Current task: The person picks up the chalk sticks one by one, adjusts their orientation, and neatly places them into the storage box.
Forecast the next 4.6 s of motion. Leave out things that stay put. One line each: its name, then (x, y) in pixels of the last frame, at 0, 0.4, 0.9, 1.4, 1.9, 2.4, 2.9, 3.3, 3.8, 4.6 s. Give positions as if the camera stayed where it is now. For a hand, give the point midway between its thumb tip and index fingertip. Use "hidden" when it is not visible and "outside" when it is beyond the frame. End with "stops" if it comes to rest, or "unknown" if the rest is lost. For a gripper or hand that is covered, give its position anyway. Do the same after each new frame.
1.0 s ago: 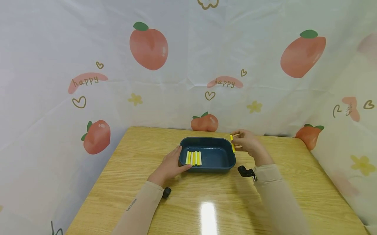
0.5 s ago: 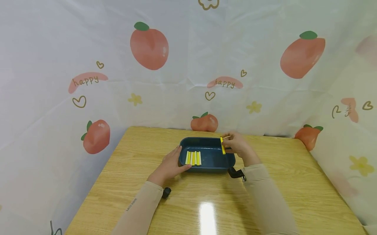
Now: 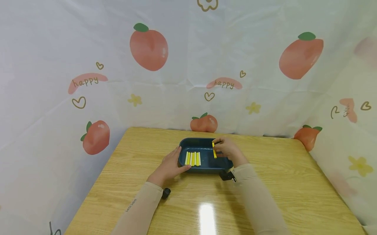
yellow chalk stick: (214, 150) (209, 153) (207, 157) (202, 158) stops
right hand: (211, 146) (207, 149) (203, 153) (202, 153) (203, 152) (204, 151) (206, 150) (209, 150) (215, 151) (236, 150)

